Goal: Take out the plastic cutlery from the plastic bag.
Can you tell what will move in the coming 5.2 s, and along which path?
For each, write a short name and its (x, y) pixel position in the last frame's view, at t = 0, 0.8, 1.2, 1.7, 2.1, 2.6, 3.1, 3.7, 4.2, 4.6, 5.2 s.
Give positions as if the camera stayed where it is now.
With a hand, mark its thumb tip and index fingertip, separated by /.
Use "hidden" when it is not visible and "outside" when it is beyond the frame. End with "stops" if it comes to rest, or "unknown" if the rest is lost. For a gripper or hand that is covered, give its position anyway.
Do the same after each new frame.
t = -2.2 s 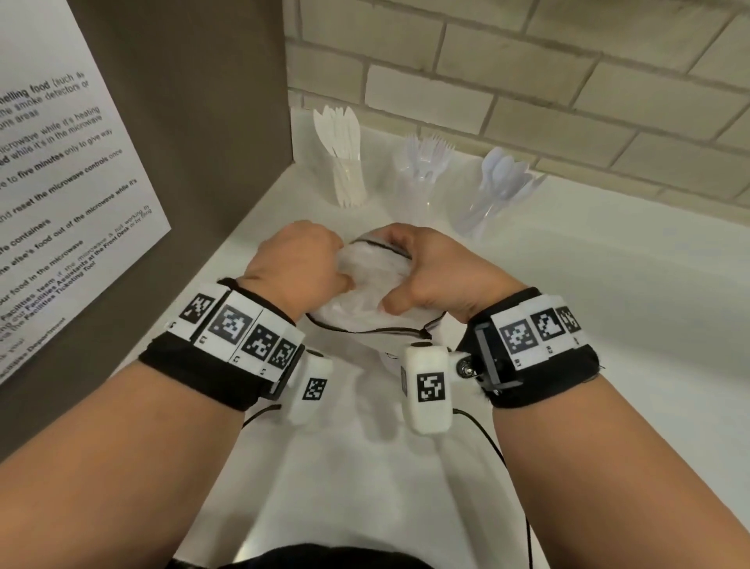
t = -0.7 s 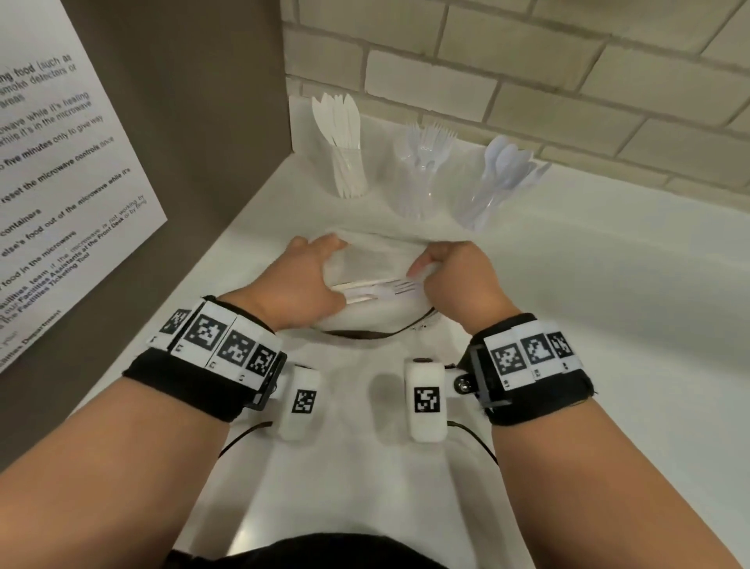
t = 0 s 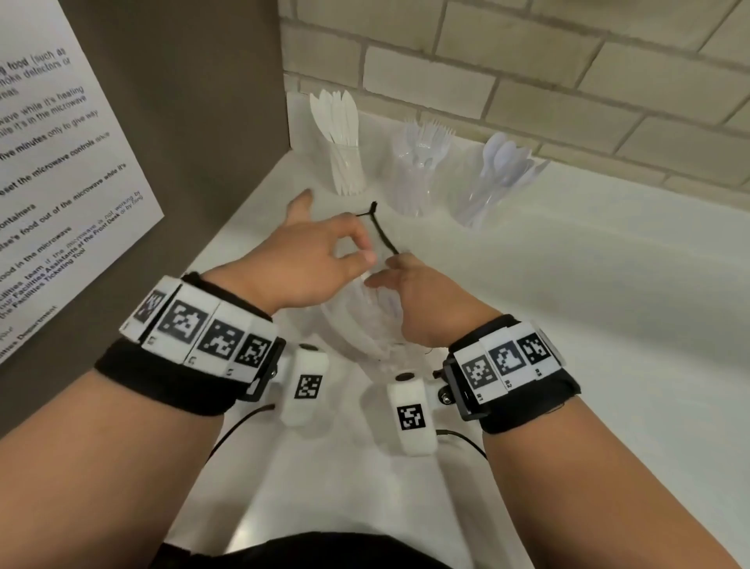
translucent plastic bag with black drawstring: (366, 307) (370, 307) (356, 307) (360, 312) (355, 315) (352, 312) (350, 318) (345, 321) (343, 323) (344, 328) (329, 309)
bunch of mixed white plastic cutlery: hidden hidden hidden (359, 303) (364, 295) (364, 288) (367, 282) (365, 272) (366, 265) (374, 269) (411, 215)
left hand: (369, 258)/(373, 254) (345, 282)/(368, 259) (313, 298)/(342, 239) (314, 306)/(338, 249) (327, 322)/(345, 255) (328, 311)/(349, 249) (316, 301)/(339, 244) (323, 289)/(329, 241) (334, 279)/(328, 230) (326, 282)/(314, 241) (332, 278)/(345, 253)
right hand: (412, 319)/(364, 276) (383, 302)/(392, 286) (367, 319)/(393, 294) (376, 302)/(398, 296) (358, 312)/(388, 293) (349, 312)/(378, 308) (355, 311)/(373, 304) (353, 302)/(365, 277) (352, 299)/(355, 276) (364, 310)/(360, 298) (385, 210)/(390, 215)

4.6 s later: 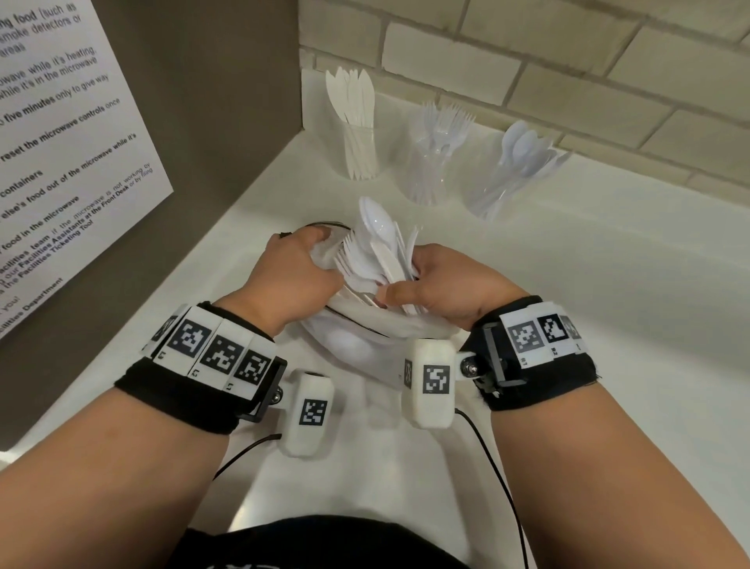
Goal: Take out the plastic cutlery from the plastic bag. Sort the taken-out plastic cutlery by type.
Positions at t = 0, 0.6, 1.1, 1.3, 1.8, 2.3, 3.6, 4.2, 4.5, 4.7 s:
translucent plastic bag with black drawstring: (357, 314) (346, 294) stops
bunch of mixed white plastic cutlery: (387, 256) (429, 201) (422, 126) (404, 151) (397, 141) (359, 180) (342, 217) (336, 210) (334, 207) (332, 204)
small bunch of white plastic knives: hidden hidden hidden hidden hidden hidden (383, 146) (396, 129) (384, 128) (375, 145)
left hand: (336, 268)/(325, 224) (344, 263)/(358, 238) (349, 184)/(403, 204) (351, 204)/(393, 207) (330, 171)/(395, 184) (387, 172)/(401, 160) (381, 223)/(378, 245) (393, 214)/(367, 196) (389, 211)/(375, 201) (388, 215)/(377, 192)
right hand: (374, 297)/(370, 285) (402, 194)/(407, 201) (381, 117)/(388, 110) (361, 154)/(377, 143) (341, 158)/(358, 143) (327, 220)/(321, 205) (388, 111)/(388, 128) (347, 135)/(359, 149) (339, 138)/(355, 126) (334, 153)/(350, 173)

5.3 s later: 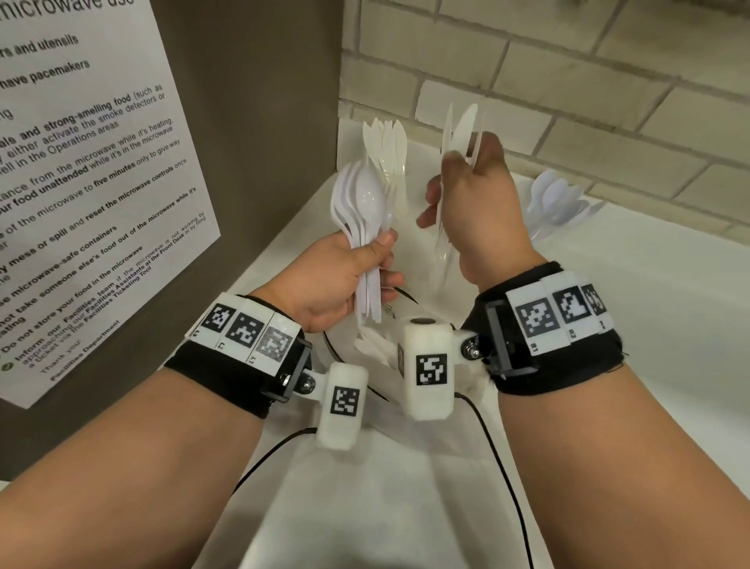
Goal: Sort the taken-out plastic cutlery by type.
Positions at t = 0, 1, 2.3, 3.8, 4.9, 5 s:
bunch of mixed white plastic cutlery: (366, 241) (354, 197) (373, 187) (390, 215) stops
small bunch of white plastic knives: (451, 176) (509, 60) hidden hidden hidden hidden
small bunch of white plastic forks: hidden hidden (405, 151) (434, 186) (530, 121) (538, 103)
left hand: (393, 233)/(397, 242) (380, 196)/(390, 204) (400, 177)/(419, 186) (412, 221)/(400, 203) (385, 206)/(401, 205) (389, 209)/(406, 207)
right hand: (448, 158)/(446, 159) (519, 25)/(504, 30) (387, 134)/(377, 158) (394, 177)/(397, 180) (535, 107)/(526, 107) (550, 78)/(531, 89)

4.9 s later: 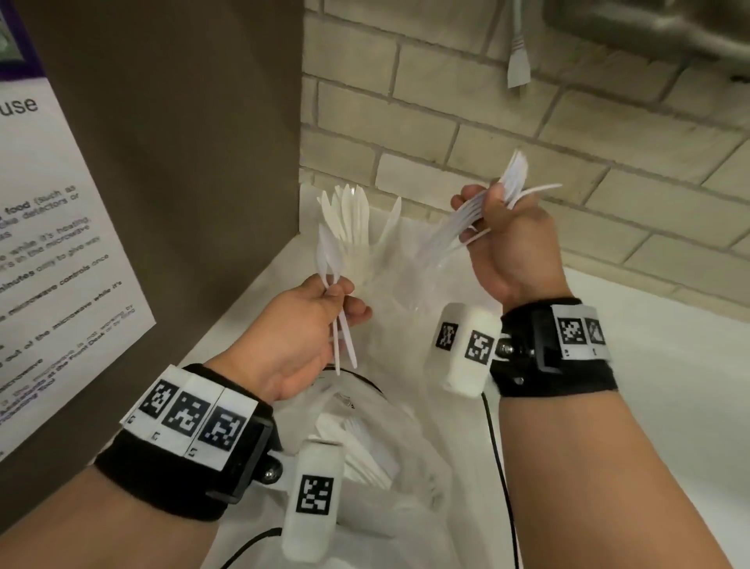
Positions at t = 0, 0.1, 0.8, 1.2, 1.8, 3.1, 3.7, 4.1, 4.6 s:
translucent plastic bag with black drawstring: (375, 463) (375, 463) (375, 463) (375, 463) (375, 463) (389, 485) (386, 462) (353, 448) (344, 444)
bunch of mixed white plastic cutlery: (335, 296) (340, 297) (343, 303) (344, 304) (378, 322) (561, 212) (510, 258) hidden hidden
small bunch of white plastic forks: (480, 205) (487, 187) hidden hidden hidden hidden hidden hidden hidden
left hand: (339, 288)/(355, 289) (343, 291)/(360, 291) (347, 295)/(364, 295) (348, 297)/(365, 298) (390, 309)/(410, 315) (364, 431)/(368, 401) (355, 402)/(371, 374) (308, 407)/(355, 390) (286, 469)/(341, 362)
right hand: (484, 192)/(476, 193) (496, 166)/(480, 173) (420, 236)/(433, 213) (406, 238)/(435, 219) (383, 254)/(382, 235) (557, 190)/(566, 186) (495, 254)/(525, 242) (366, 429)/(371, 414) (348, 477)/(359, 447)

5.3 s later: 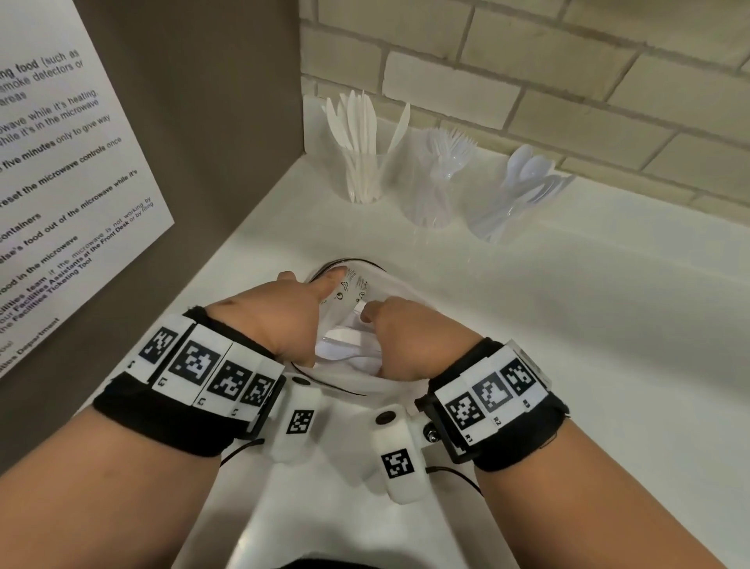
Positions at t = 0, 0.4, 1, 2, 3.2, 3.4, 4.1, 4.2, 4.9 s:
bunch of mixed white plastic cutlery: (349, 338) (354, 333) (361, 321) (366, 304) (370, 290) (377, 296) (427, 164) (415, 152) (364, 230)
left hand: (303, 360)/(341, 269) (306, 350)/(339, 275) (317, 347)/(327, 273) (315, 334)/(336, 271) (317, 333)/(336, 274) (329, 330)/(337, 263) (334, 208)/(372, 239) (346, 225)/(389, 250) (345, 117)/(384, 119)
right hand: (354, 359)/(363, 320) (362, 359)/(379, 343) (366, 348)/(371, 332) (382, 333)/(385, 321) (376, 325)/(368, 297) (378, 329)/(370, 301) (387, 136)/(401, 115) (365, 138)/(384, 113) (321, 266)/(326, 253)

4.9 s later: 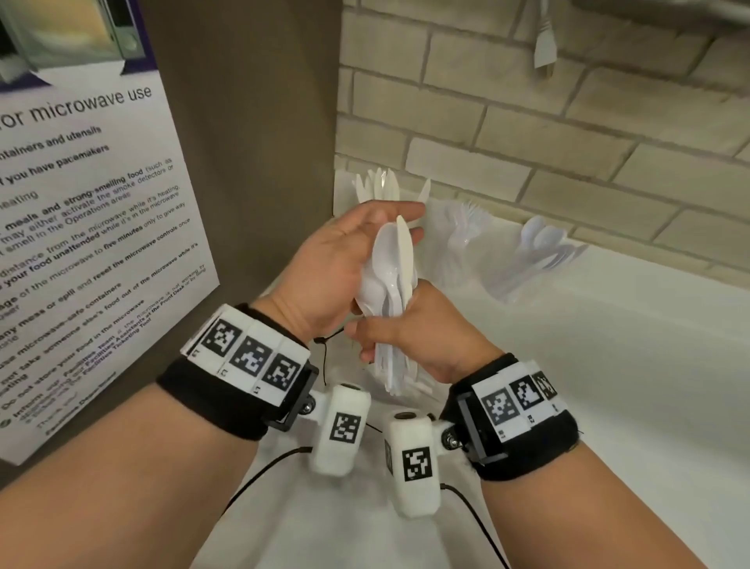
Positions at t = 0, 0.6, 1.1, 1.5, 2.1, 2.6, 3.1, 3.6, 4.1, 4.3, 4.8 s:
bunch of mixed white plastic cutlery: (390, 299) (365, 264) (375, 235) (355, 262) (377, 315) (374, 303) (358, 301) (363, 290) (359, 278) (354, 263) (362, 259)
small bunch of white plastic knives: hidden hidden hidden hidden hidden (397, 283) (450, 243) (408, 244) (389, 245) (383, 242) (418, 239)
left hand: (378, 206)/(411, 207) (376, 222)/(365, 204) (416, 254)/(407, 230) (382, 249)/(385, 268) (417, 324)/(407, 339) (408, 291)/(416, 308) (386, 282)/(396, 298) (399, 293)/(403, 275) (393, 300)/(381, 273) (389, 291)/(365, 264) (388, 285)/(364, 256)
right hand: (349, 330)/(353, 317) (342, 344)/(358, 340) (360, 321)/(379, 325) (403, 247)/(412, 273) (401, 216)/(386, 196) (401, 244)/(407, 255) (427, 224)/(418, 231) (367, 264)/(393, 241) (353, 261)/(378, 277) (364, 254)/(369, 253) (401, 230)/(398, 223)

